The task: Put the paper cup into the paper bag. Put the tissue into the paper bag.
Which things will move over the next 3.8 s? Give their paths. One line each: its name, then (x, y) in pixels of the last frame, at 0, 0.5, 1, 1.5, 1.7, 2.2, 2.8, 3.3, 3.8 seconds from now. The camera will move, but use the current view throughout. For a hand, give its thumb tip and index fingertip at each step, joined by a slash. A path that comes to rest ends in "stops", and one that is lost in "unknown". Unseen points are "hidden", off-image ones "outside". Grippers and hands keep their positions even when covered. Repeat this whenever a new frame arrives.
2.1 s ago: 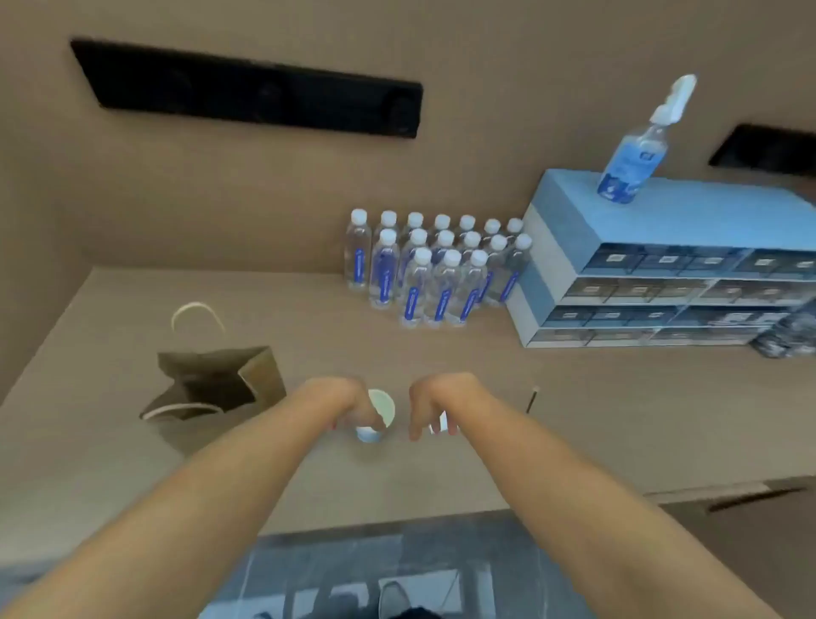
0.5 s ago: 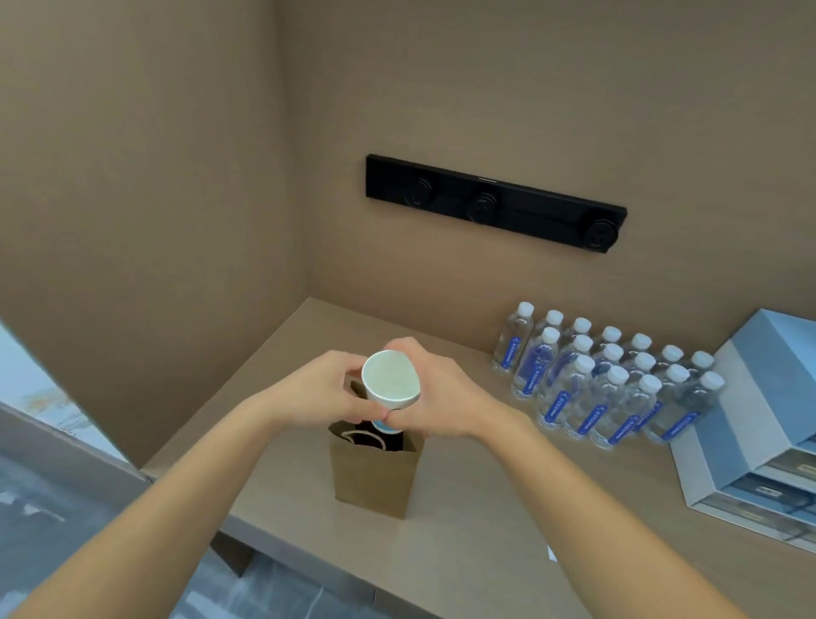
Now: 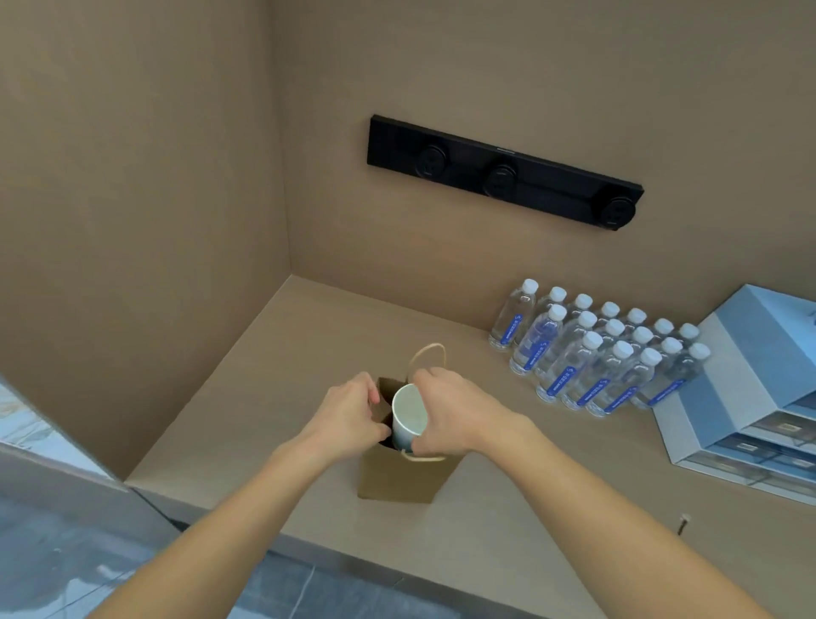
white paper cup: (408, 416) (400, 432) (392, 446) (386, 458) stops
folded white tissue: (580, 504) (580, 504) (580, 504) (580, 504) (580, 504) (574, 494) (535, 444) (418, 406) hidden
brown paper bag with handles: (405, 459) (409, 445) (411, 438) (403, 446) stops
left hand: (382, 427)/(374, 405) (367, 426)/(371, 429) (360, 417)/(367, 422) (328, 414)/(334, 436) (331, 466)/(306, 447) (327, 482)/(303, 446) (330, 486)/(304, 463) (331, 474)/(307, 445) (332, 468)/(307, 450)
right hand: (412, 442)/(421, 399) (398, 433)/(397, 436) (385, 440)/(387, 437) (462, 383)/(455, 388) (542, 449)/(533, 451) (572, 494)/(590, 478) (539, 450)/(536, 437) (453, 420)/(454, 431) (411, 437)/(404, 435)

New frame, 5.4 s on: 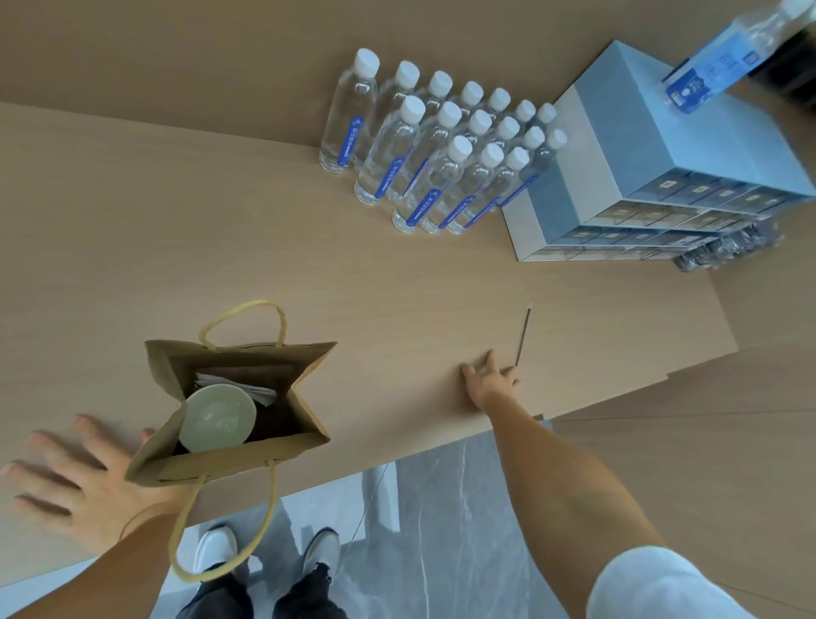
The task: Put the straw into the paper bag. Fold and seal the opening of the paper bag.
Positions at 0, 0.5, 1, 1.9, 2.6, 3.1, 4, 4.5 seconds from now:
thin dark straw: (523, 338) (464, 343) (412, 348) (304, 438) hidden hidden hidden hidden
brown paper bag with handles: (236, 408) (236, 408) (236, 408) (236, 408) (236, 408) (244, 404) (263, 415) (248, 413)

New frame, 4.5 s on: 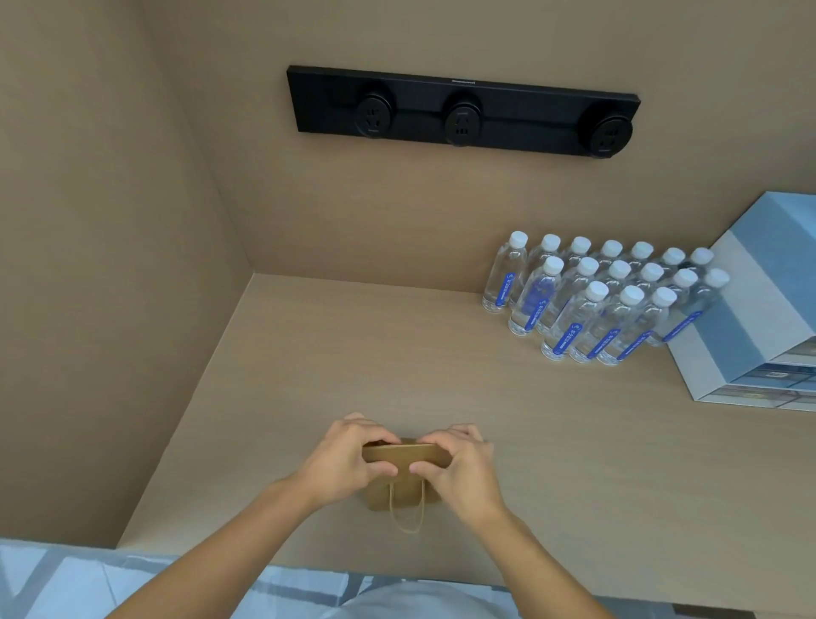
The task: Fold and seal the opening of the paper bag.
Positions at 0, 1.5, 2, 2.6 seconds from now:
left hand: (400, 467)/(401, 444) (407, 439)/(408, 429) (401, 435)/(408, 429) (376, 433)/(379, 415)
right hand: (407, 465)/(412, 446) (421, 447)/(431, 449) (428, 437)/(433, 442) (442, 466)/(440, 441)

